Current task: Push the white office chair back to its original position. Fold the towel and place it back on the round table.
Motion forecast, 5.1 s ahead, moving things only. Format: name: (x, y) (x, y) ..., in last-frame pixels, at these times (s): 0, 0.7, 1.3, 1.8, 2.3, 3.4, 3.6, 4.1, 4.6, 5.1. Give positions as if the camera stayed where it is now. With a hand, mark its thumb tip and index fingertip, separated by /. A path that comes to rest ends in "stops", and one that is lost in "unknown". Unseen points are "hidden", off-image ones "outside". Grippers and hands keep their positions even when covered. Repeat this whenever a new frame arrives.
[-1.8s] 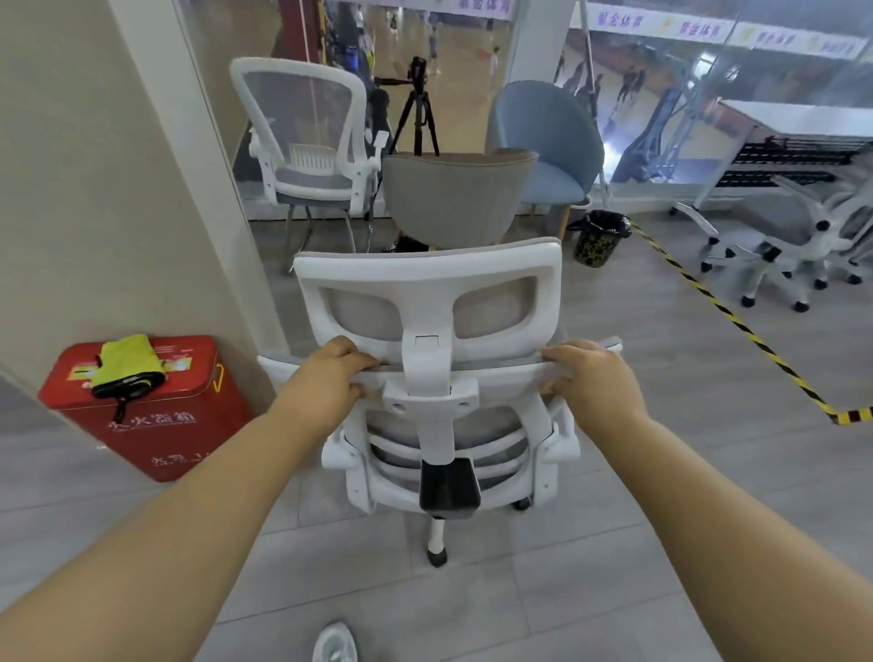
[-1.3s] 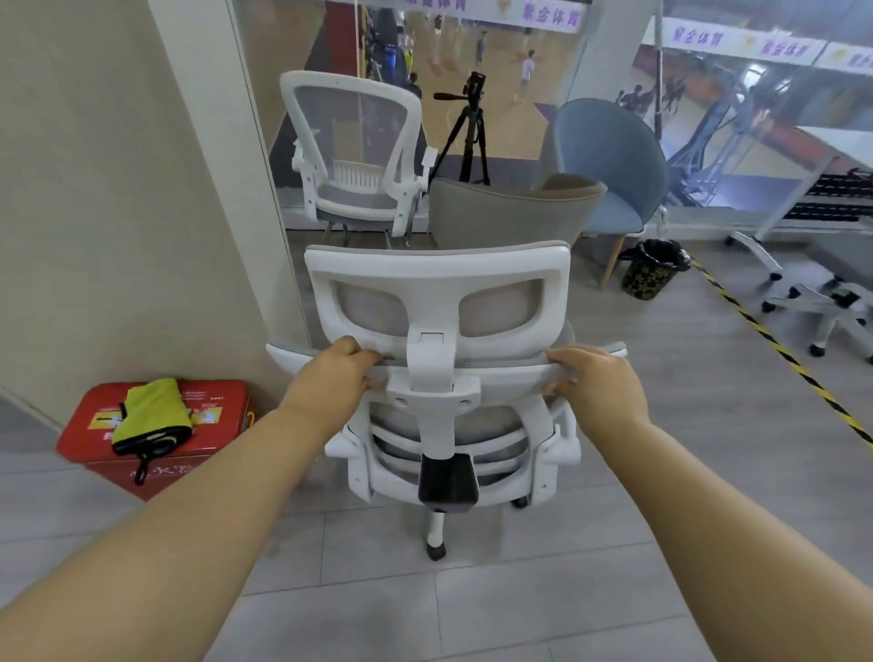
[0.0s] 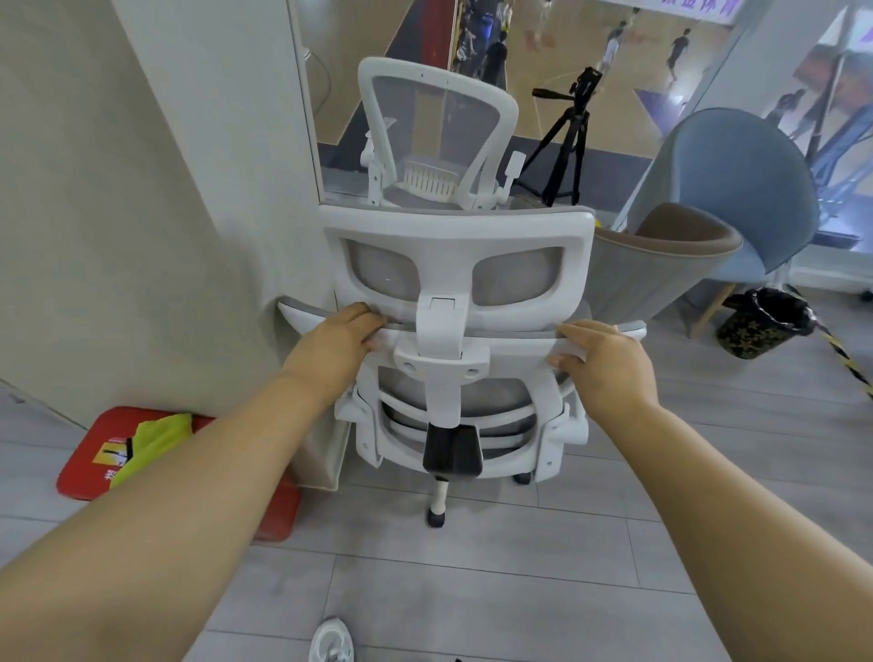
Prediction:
yellow-green towel with black trim: (153, 444) (153, 444) (153, 444) (153, 444) (167, 461) (39, 485) (4, 503) outside outside outside
left hand: (372, 336)/(383, 316) (296, 469)/(289, 456) (116, 571)/(119, 560) (97, 473)/(101, 476) (147, 439)/(139, 417) outside outside outside outside outside
right hand: (563, 347)/(560, 328) (446, 438)/(446, 430) (245, 499)/(265, 481) (174, 464)/(190, 455) (194, 443)/(208, 437) (88, 466)/(104, 439) (85, 443)/(103, 448) (68, 467)/(101, 492) outside/(1, 624) outside

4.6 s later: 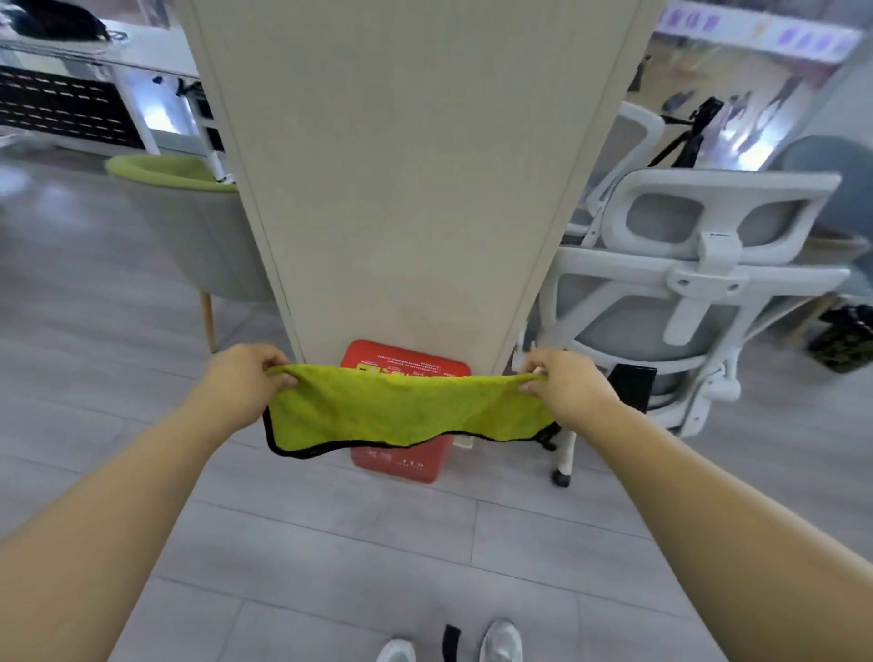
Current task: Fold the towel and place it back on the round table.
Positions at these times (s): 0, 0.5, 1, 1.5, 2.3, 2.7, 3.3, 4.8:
yellow-green towel with black trim: (406, 408) (440, 424) (514, 533) (518, 620) (589, 660) (607, 624) (613, 640) hidden
left hand: (293, 377)/(289, 377) (285, 375)/(282, 368) (320, 487)/(292, 495) (402, 586)/(425, 603) (540, 651)/(533, 614) (532, 615)/(479, 565) (568, 590)/(546, 568) unknown
right hand: (521, 383)/(524, 382) (616, 402)/(602, 393) (741, 461)/(730, 467) (620, 592)/(615, 575) (628, 633)/(633, 647) (745, 605)/(762, 635) (775, 599)/(763, 596) unknown

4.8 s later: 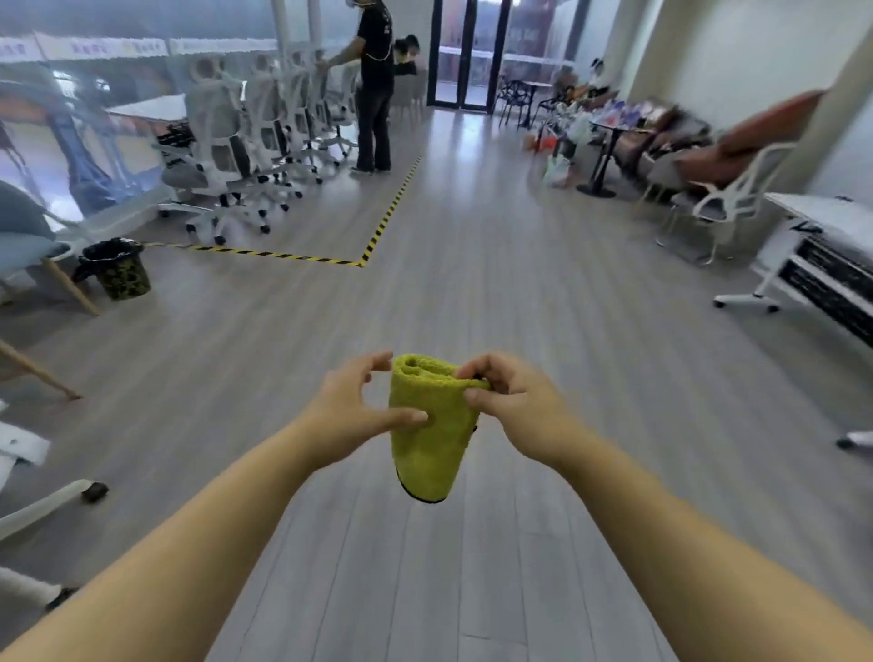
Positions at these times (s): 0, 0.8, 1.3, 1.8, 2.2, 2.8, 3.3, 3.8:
yellow-green towel with black trim: (432, 424) outside outside outside outside outside outside outside
left hand: (428, 418)/(402, 363) outside outside outside outside outside outside outside
right hand: (464, 396)/(456, 387) outside outside outside outside outside outside outside

